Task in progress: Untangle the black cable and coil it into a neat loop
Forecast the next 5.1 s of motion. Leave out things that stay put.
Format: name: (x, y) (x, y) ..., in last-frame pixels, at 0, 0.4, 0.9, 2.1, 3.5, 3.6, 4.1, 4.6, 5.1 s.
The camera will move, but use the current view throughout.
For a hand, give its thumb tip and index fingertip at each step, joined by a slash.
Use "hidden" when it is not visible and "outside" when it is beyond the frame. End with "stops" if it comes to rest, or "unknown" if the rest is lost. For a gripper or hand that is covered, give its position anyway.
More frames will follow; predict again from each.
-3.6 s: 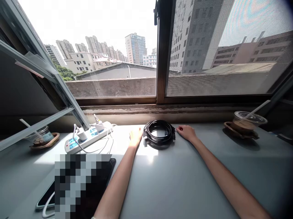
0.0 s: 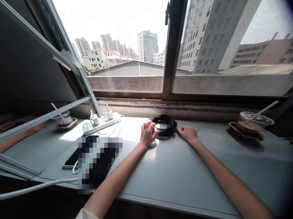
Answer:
short black HDMI cable: (163, 123) (162, 123) (161, 124) (144, 123) (130, 123) (129, 121) (125, 117) (152, 117) (164, 134)
long black coiled cable: (163, 127) (162, 127) (161, 127) (144, 127) (129, 128) stops
left hand: (155, 129)/(156, 126) (163, 135)/(161, 131) (165, 136)/(160, 134) (152, 133)/(147, 130) (142, 123)/(140, 123) (141, 121)/(139, 121) (133, 117)/(130, 118) (157, 130)/(155, 127) (171, 145)/(164, 146)
right hand: (177, 129)/(183, 133) (180, 131)/(183, 132) (180, 130)/(182, 129) (179, 131)/(182, 130) (186, 120)/(182, 123) (186, 120)/(182, 122) (186, 120)/(182, 122) (184, 121)/(177, 121) (180, 124)/(171, 124)

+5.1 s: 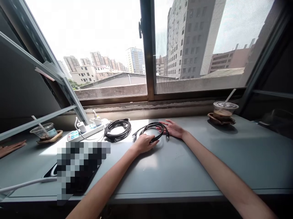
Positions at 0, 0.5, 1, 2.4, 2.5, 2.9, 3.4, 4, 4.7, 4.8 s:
short black HDMI cable: (152, 132) (154, 132) (157, 129) (149, 134) (149, 134) (151, 134) (148, 116) (155, 108) (157, 96) (154, 97)
left hand: (158, 141)/(153, 143) (158, 142)/(151, 146) (156, 140)/(152, 140) (154, 135)/(155, 137) (153, 134)/(155, 135) (140, 131)/(144, 128) (101, 101)/(109, 103) (126, 82)/(128, 84) (133, 73)/(122, 62) (149, 80)/(135, 69)
right hand: (165, 120)/(158, 122) (161, 123)/(160, 126) (162, 121)/(162, 125) (154, 128)/(154, 131) (154, 127)/(154, 130) (156, 125)/(156, 128) (168, 104)/(166, 107) (153, 85)/(154, 89) (176, 67)/(175, 70) (167, 68)/(164, 69)

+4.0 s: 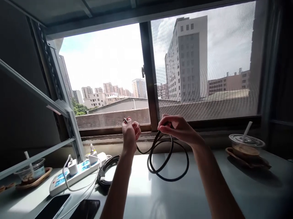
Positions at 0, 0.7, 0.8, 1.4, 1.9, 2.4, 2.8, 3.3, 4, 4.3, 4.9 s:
short black HDMI cable: (163, 153) (163, 138) (160, 140) (141, 144) (152, 165) (151, 131) (159, 129) (150, 135) (130, 146) (123, 141) (129, 140)
left hand: (129, 118)/(131, 121) (136, 115)/(126, 103) (154, 121)/(139, 108) (140, 137)/(145, 112) (157, 142)/(159, 122) (135, 125)/(138, 122) (107, 116)/(113, 115) (110, 117)/(114, 122) (116, 120)/(115, 122) (101, 124)/(100, 124) (109, 124)/(109, 125)
right hand: (159, 129)/(160, 131) (182, 107)/(181, 108) (173, 109)/(169, 109) (157, 137)/(154, 134) (147, 139)/(146, 135) (171, 114)/(172, 114) (194, 108)/(195, 108) (177, 115)/(165, 112) (146, 137)/(139, 140) (157, 121)/(157, 126) (151, 146)/(145, 143)

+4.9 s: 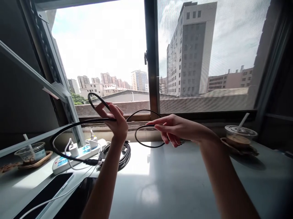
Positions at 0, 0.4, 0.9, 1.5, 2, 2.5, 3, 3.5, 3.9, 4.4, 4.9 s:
short black HDMI cable: (131, 122) (150, 119) (158, 125) (159, 126) (152, 120) (145, 121) (150, 117) (158, 122) (151, 126) (160, 132) (162, 120)
left hand: (111, 105)/(111, 107) (118, 99)/(124, 106) (136, 105)/(140, 114) (143, 117)/(142, 111) (141, 107)/(137, 105) (138, 106)/(133, 104) (146, 109)/(144, 106) (150, 115)/(148, 125) (158, 128)/(157, 132) (168, 136)/(167, 132) (158, 118)/(150, 97)
right hand: (153, 127)/(146, 126) (177, 99)/(184, 112) (184, 96)/(179, 99) (177, 104)/(172, 106) (174, 108)/(169, 112) (167, 114)/(163, 119) (172, 107)/(171, 108) (168, 106)/(170, 105) (149, 118)/(154, 112) (158, 122)/(156, 119) (165, 106)/(162, 97)

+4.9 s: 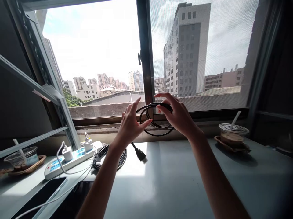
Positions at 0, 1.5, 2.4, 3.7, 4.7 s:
short black HDMI cable: (155, 120) (145, 117) (153, 126) (156, 117) (156, 113)
left hand: (151, 119)/(143, 98) (133, 104)/(131, 113) (150, 110)/(145, 116) (141, 102)/(144, 118) (141, 108)/(145, 116)
right hand: (158, 107)/(155, 98) (148, 112)/(150, 125) (154, 109)/(154, 109) (162, 95)/(162, 107) (164, 106)/(160, 108)

